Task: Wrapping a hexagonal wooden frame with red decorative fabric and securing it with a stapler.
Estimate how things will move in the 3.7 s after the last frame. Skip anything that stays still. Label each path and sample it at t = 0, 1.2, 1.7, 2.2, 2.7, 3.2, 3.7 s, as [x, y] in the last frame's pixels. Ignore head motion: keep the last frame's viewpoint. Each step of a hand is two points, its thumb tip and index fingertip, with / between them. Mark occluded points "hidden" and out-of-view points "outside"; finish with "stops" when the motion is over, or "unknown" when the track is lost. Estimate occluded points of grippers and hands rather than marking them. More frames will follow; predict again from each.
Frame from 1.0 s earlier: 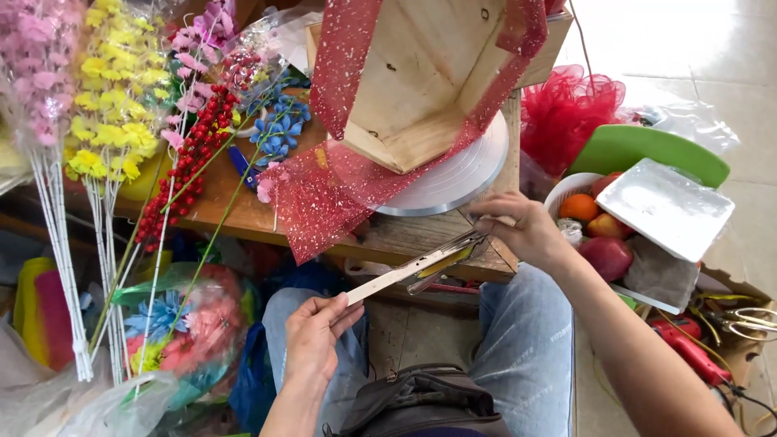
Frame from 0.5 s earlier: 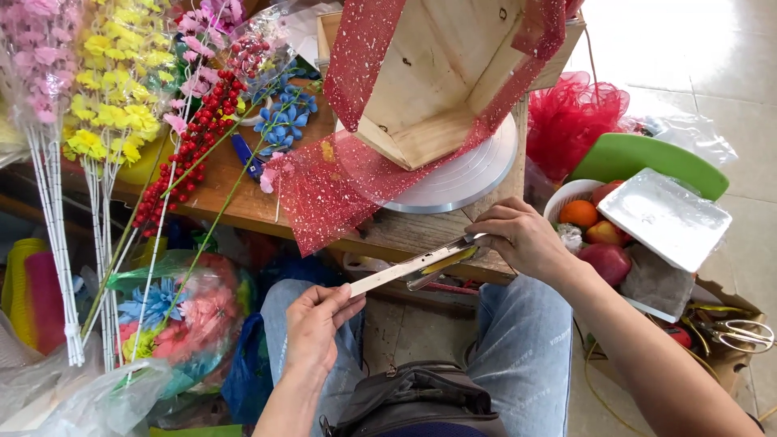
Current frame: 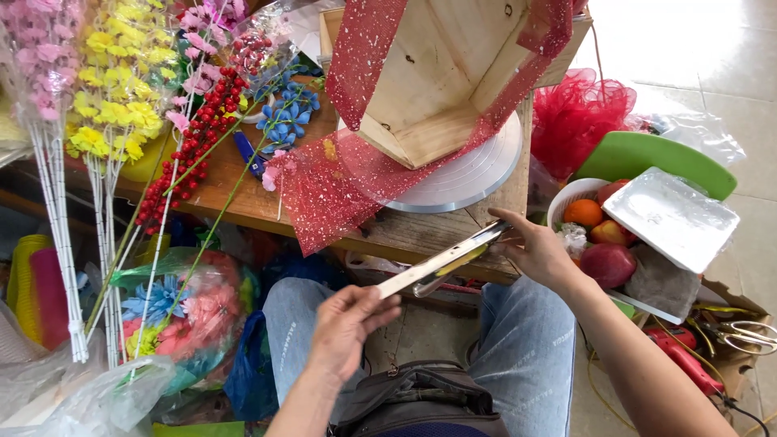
metal stapler with yellow grip: [442, 260] [460, 289] [452, 318] [459, 289] [493, 292] [491, 315] [483, 308]
left hand: [375, 294]/[376, 294] [437, 293]/[462, 273] [460, 318]/[459, 309] [463, 291]/[435, 306] [499, 303]/[454, 291] [487, 259]/[505, 303] [473, 304]/[487, 287]
right hand: [495, 251]/[488, 211] [496, 270]/[491, 238] [489, 294]/[483, 254] [481, 296]/[493, 246] [508, 305]/[527, 263] [521, 311]/[507, 289] [513, 300]/[501, 276]

